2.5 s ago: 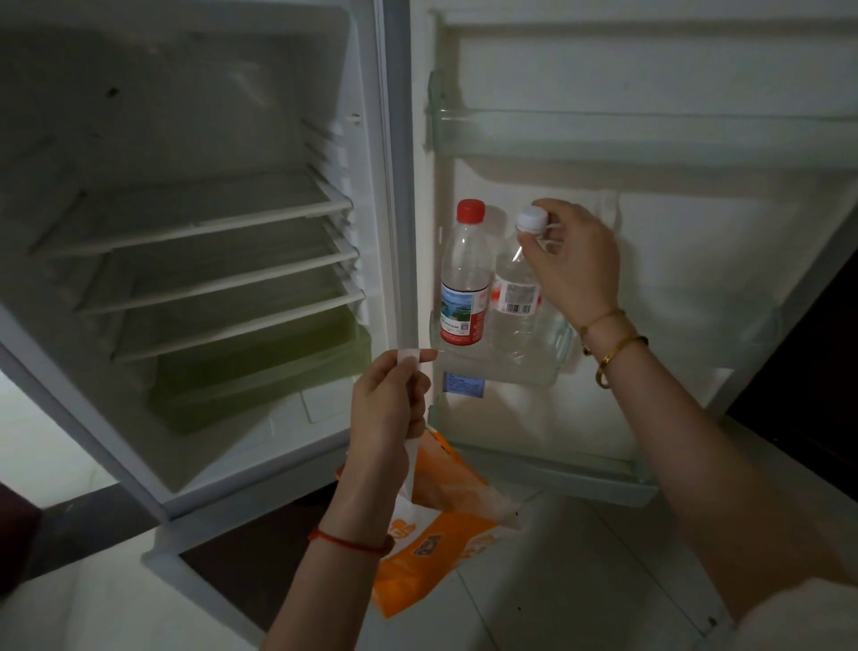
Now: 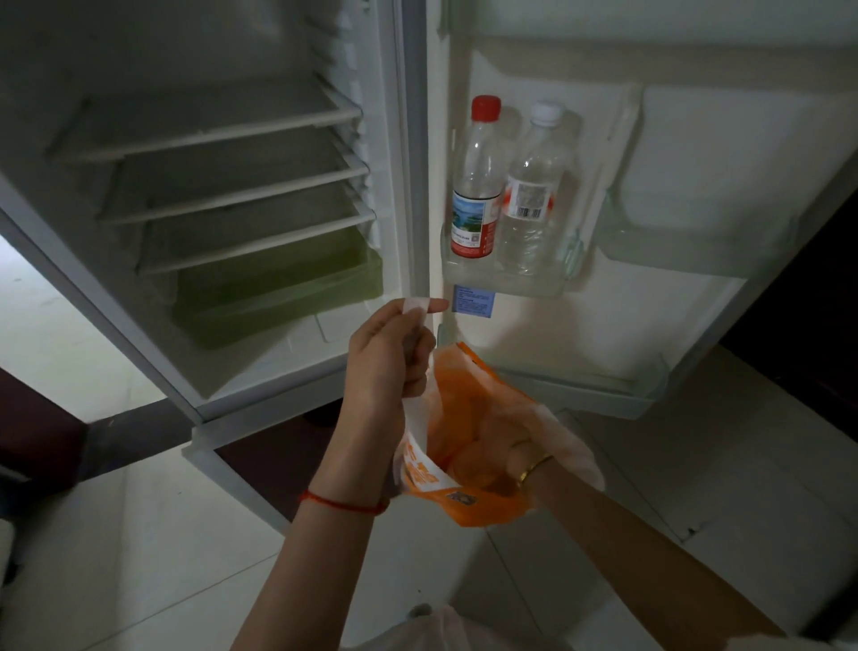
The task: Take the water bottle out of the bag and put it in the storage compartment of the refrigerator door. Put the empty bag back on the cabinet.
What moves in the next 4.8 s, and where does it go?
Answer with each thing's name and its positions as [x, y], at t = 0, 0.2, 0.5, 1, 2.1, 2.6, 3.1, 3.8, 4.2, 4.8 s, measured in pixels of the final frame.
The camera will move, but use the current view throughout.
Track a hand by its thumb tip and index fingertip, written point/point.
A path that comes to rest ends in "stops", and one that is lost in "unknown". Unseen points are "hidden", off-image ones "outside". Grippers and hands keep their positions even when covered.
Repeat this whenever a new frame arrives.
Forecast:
orange and white tote bag: [472, 450] [468, 450] [439, 452] [399, 458] [404, 427] [412, 417] [431, 437] [417, 451] [421, 434] [480, 461]
small red-capped water bottle: hidden hidden [474, 417] [492, 317] [467, 328] stops
left hand: [413, 315]/[445, 307] [410, 302]/[441, 291] [399, 307]/[424, 299] [370, 313]/[392, 302] [365, 302]/[385, 296] [373, 298]/[395, 295] [386, 308]/[409, 303] [383, 323]/[406, 317] [391, 352]/[409, 354] [481, 388]/[499, 389]
right hand: [447, 457]/[448, 416] [461, 434]/[469, 384] [465, 397]/[493, 382] [484, 307]/[518, 292] [456, 322]/[475, 296] [456, 311]/[473, 298] [483, 391]/[499, 411] [469, 452]/[475, 457] [463, 362]/[454, 379] [480, 389]/[485, 392]

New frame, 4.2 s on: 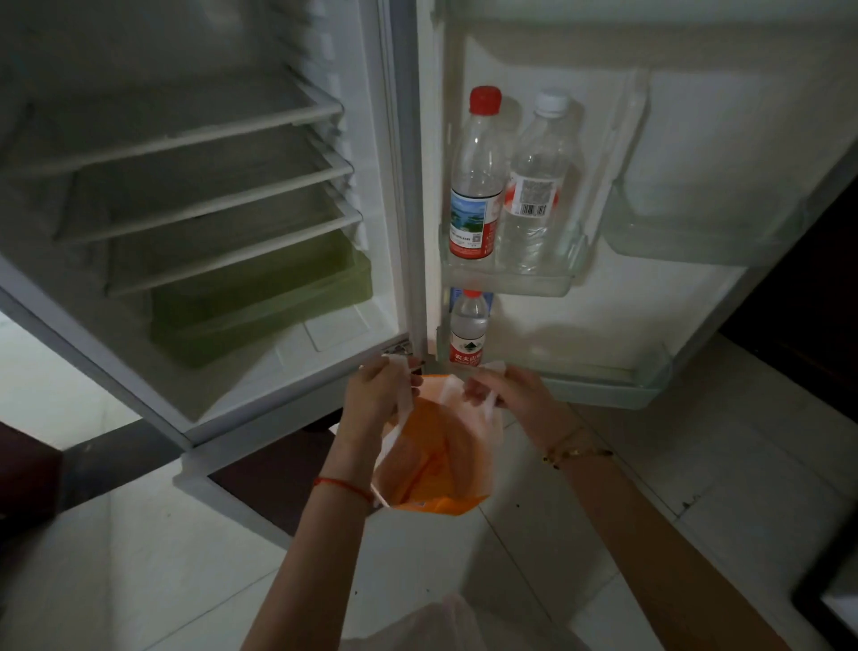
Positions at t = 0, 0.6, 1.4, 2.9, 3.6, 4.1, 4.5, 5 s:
orange and white tote bag: [436, 450] [500, 474] [604, 506] [809, 347] [740, 256] [683, 179] [628, 138] [571, 108]
left hand: [397, 366]/[415, 366] [495, 398]/[513, 396] [662, 420]/[688, 427] outside [805, 160]/[803, 153] [726, 97]/[729, 86] [659, 45]/[658, 38] [584, 2]/outside
right hand: [473, 370]/[465, 389] [493, 397]/[497, 400] [673, 416]/[667, 421] outside [834, 154]/[838, 151] [752, 93]/[739, 78] [680, 51]/[671, 44] [605, 6]/[600, 18]

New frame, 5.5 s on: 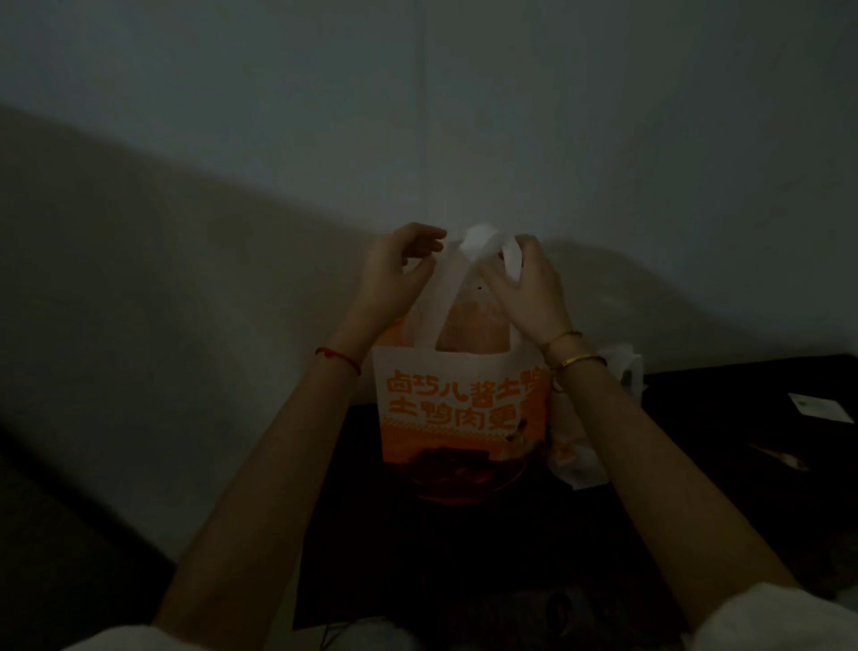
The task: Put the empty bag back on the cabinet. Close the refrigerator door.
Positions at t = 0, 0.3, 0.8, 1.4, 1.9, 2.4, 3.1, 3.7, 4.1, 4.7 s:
left hand: [429, 258]/[442, 237] [426, 268]/[438, 252] [423, 306]/[434, 284] outside unknown
right hand: [481, 260]/[499, 256] [483, 263]/[524, 221] [520, 290]/[510, 268] outside/[559, 600] outside unknown

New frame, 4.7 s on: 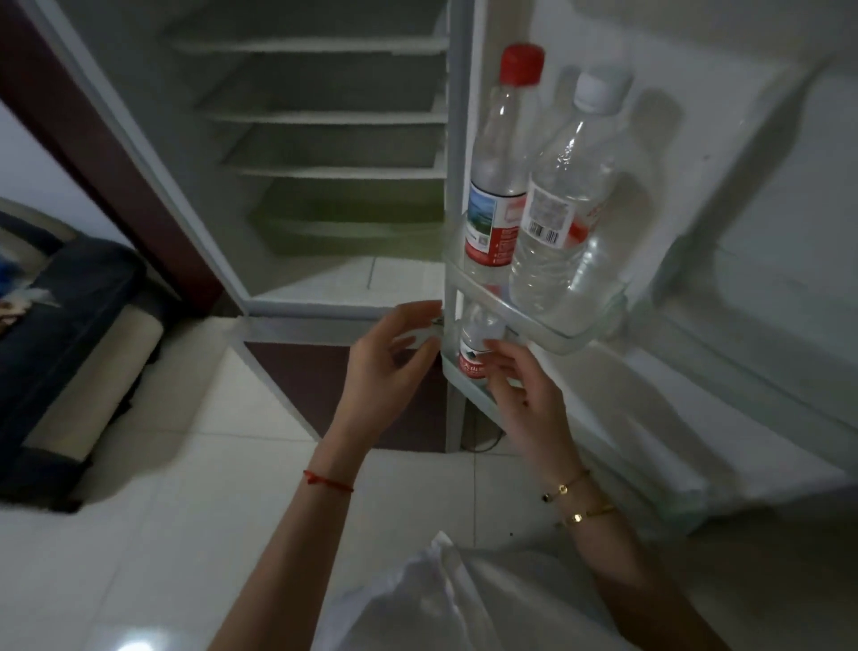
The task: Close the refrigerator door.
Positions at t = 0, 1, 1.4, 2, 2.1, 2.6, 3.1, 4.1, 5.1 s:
upper refrigerator door: [684, 215] [684, 215] [684, 215] [714, 165] [714, 170] [706, 195] [696, 247] [296, 243] [292, 113]
left hand: [436, 338]/[438, 306] [565, 469]/[600, 428] [790, 519]/outside [855, 517]/outside [848, 525]/outside [768, 583]/[817, 531] outside outside outside
right hand: [488, 363]/[483, 344] [646, 544]/[641, 509] outside outside outside outside outside outside outside

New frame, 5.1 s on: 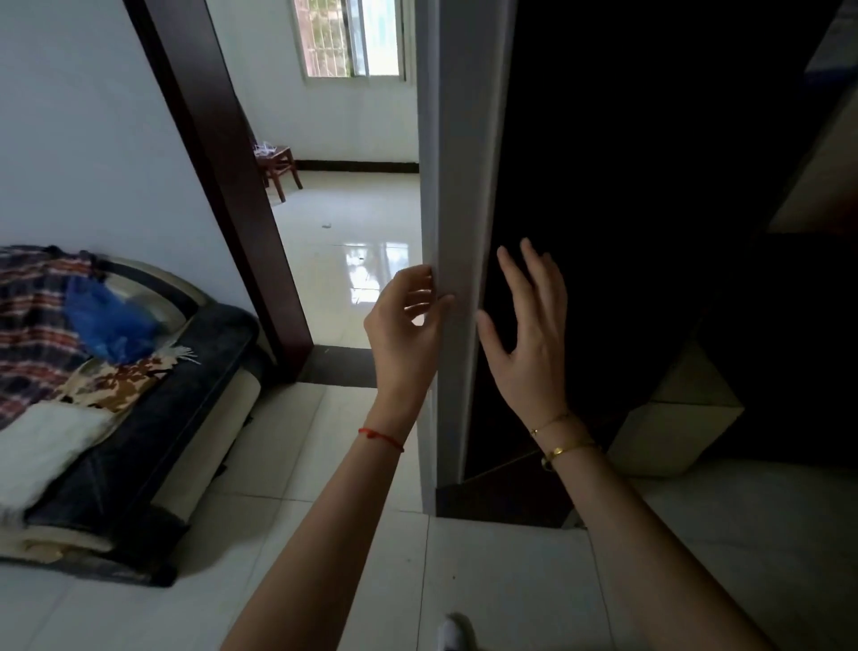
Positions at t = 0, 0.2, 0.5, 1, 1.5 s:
upper refrigerator door: [623, 201] [599, 176] [577, 155] [577, 145] [577, 145]
left hand: [446, 298]/[436, 274] [423, 266]/[415, 243] [425, 240]/[405, 212] [425, 208]/[405, 189] [424, 208]/[411, 196]
right hand: [483, 306]/[508, 255] [459, 276]/[478, 227] [447, 249]/[460, 208] [444, 232]/[454, 188] [439, 234]/[455, 188]

